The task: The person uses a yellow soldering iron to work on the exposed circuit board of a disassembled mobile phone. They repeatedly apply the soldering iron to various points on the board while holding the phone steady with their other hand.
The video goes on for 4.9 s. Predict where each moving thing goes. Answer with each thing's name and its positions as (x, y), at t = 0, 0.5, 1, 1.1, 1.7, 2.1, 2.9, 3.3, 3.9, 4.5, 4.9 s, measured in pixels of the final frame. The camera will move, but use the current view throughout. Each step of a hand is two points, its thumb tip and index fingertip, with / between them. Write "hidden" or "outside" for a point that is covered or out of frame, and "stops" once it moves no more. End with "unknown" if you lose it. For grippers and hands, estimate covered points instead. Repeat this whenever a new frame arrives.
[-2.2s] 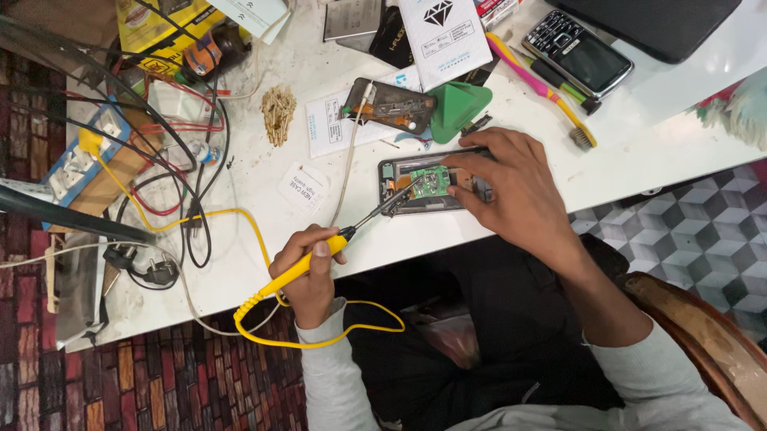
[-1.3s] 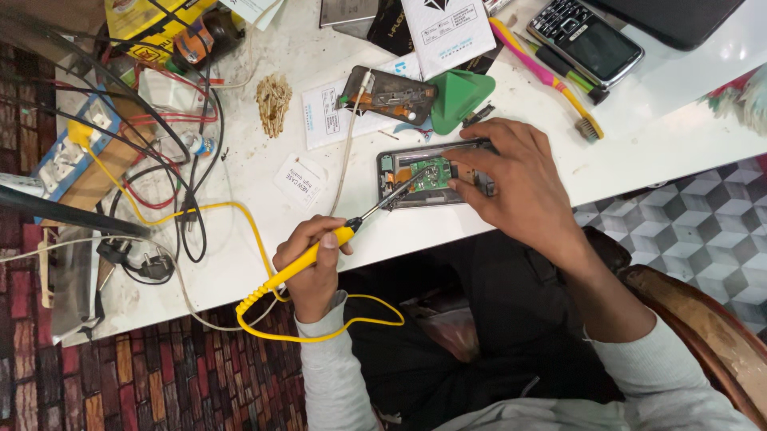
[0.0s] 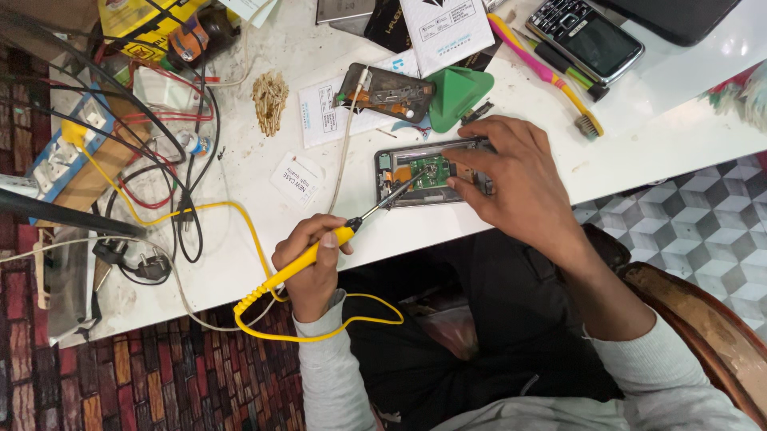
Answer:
yellow soldering iron: (328, 243) (330, 243) (330, 244) (329, 244) (329, 246) (332, 248) (330, 249) (327, 249) (350, 246) stops
left hand: (334, 229)/(338, 220) (336, 229)/(340, 220) (336, 231)/(339, 221) (336, 232)/(339, 222) (337, 233)/(339, 225) (339, 236)/(342, 226) (336, 239)/(341, 227) (333, 237)/(337, 226) (357, 238)/(362, 221) stops
right hand: (455, 184)/(449, 154) (455, 183)/(449, 155) (454, 183)/(448, 156) (454, 184)/(448, 155) (455, 185)/(447, 156) (455, 184)/(449, 156) (454, 185)/(448, 157) (456, 187)/(450, 157) (461, 191)/(457, 164) stops

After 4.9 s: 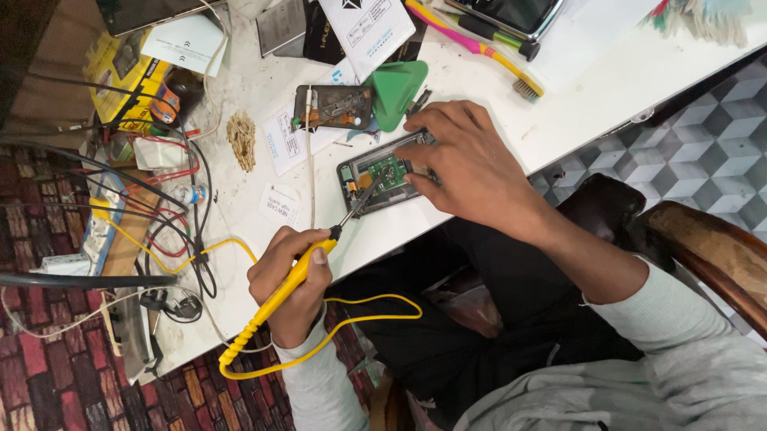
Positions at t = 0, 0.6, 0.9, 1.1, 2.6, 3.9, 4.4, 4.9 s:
yellow soldering iron: (313, 257) (312, 258) (314, 256) (315, 260) (315, 267) (317, 272) (312, 278) (223, 257)
left hand: (318, 248)/(319, 232) (318, 248)/(318, 231) (320, 246)/(320, 228) (324, 248)/(323, 231) (322, 256)/(320, 240) (322, 261)/(322, 245) (316, 268)/(315, 254) (222, 250)/(213, 236)

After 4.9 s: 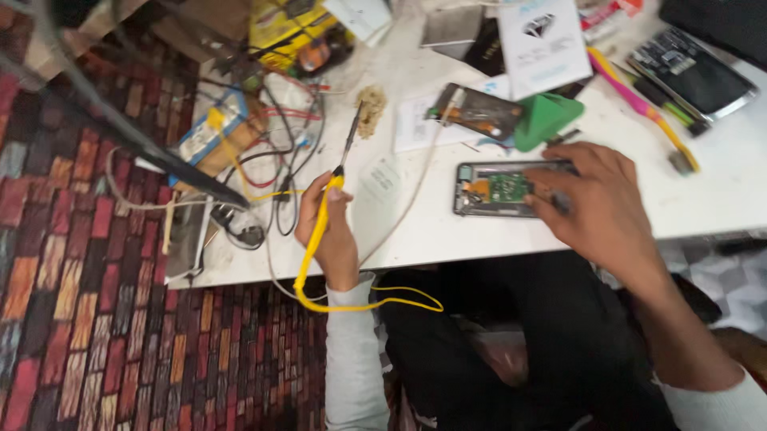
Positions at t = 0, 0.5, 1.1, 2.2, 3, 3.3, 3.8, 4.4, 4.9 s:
yellow soldering iron: (331, 198) (327, 183) (332, 180) (405, 277) (451, 282) (453, 282) (458, 286) (466, 284) (466, 284)
small green circuit board: (508, 188) (509, 188) (509, 186) (517, 170) stops
left hand: (335, 191)/(329, 176) (332, 168)/(329, 156) (338, 166)/(336, 154) (406, 269)/(402, 250) (456, 267)/(453, 251) (456, 269)/(456, 252) (460, 279)/(461, 259) (470, 279)/(467, 258) (474, 275)/(469, 255)
right hand: (531, 204)/(531, 176) (533, 201)/(530, 172) (533, 200)/(532, 171) (539, 189)/(544, 160) stops

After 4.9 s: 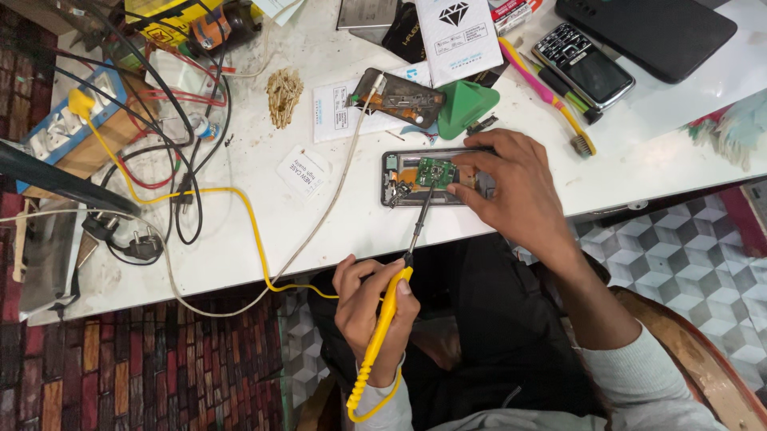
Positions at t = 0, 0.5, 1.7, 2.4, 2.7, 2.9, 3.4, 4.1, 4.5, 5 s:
yellow soldering iron: (395, 289) (398, 284) (397, 280) (397, 278) stops
left hand: (403, 278)/(396, 258) (408, 274)/(401, 255) (407, 268)/(401, 250) (407, 268)/(402, 248) (407, 268)/(402, 247) stops

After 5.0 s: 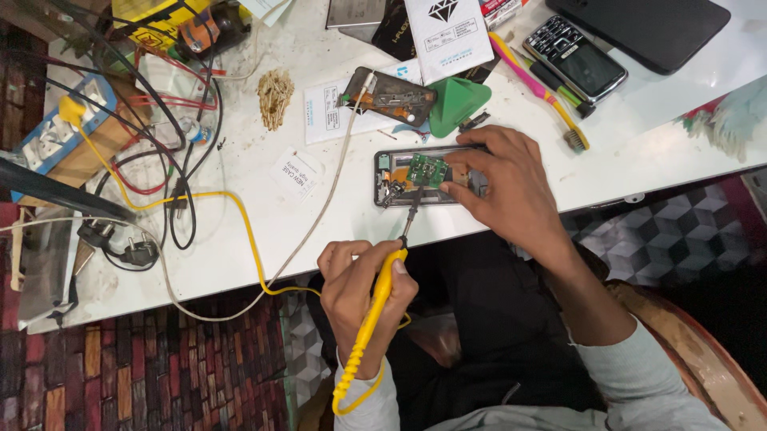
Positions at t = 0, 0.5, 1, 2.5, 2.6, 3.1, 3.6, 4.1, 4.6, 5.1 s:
yellow soldering iron: (388, 273) (337, 267) (316, 250) (297, 248) (298, 248) (299, 250) (301, 251) (295, 244) (295, 245) (300, 238)
small green circuit board: (427, 171) (426, 171) (428, 170) (430, 180) (431, 180) (429, 185) (425, 183) (423, 183) (420, 189) (423, 198)
left hand: (399, 263)/(393, 241) (340, 252)/(344, 240) (315, 237)/(325, 222) (303, 240)/(305, 224) (304, 240)/(304, 223) (304, 242)/(306, 226) (310, 243)/(309, 226) (313, 247)/(298, 226) (304, 250)/(301, 232) (309, 248)/(305, 230)
right hand: (448, 189)/(451, 161) (446, 187)/(449, 160) (446, 193)/(451, 161) (454, 200)/(448, 165) (453, 200)/(448, 163) (450, 202)/(446, 169) (451, 202)/(447, 171) (443, 208)/(447, 171) (440, 211)/(441, 177) (444, 214)/(437, 179)

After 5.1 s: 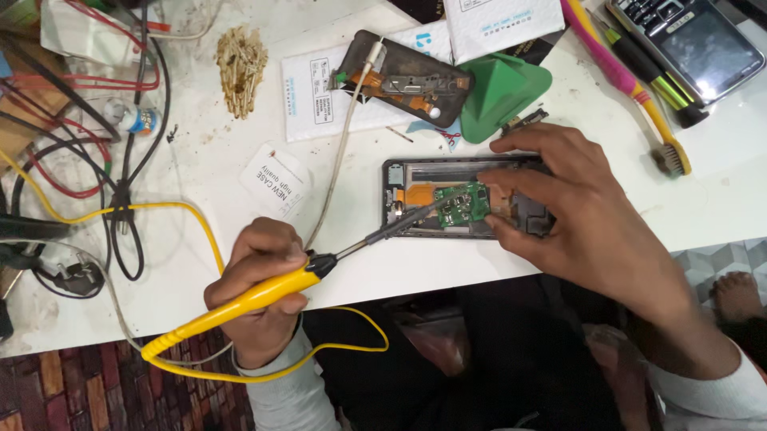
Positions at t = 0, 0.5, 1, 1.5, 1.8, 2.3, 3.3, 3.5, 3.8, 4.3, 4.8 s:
yellow soldering iron: (292, 281) (304, 299) (306, 302) (309, 301) (309, 309) (307, 299) (316, 289) stops
left hand: (307, 303)/(299, 260) (305, 328)/(304, 273) (328, 324)/(313, 268) (336, 303)/(314, 267) (331, 304)/(312, 278) (327, 291)/(314, 271) (335, 278)/(323, 263) (335, 276)/(326, 262) (331, 279)/(324, 265) stops

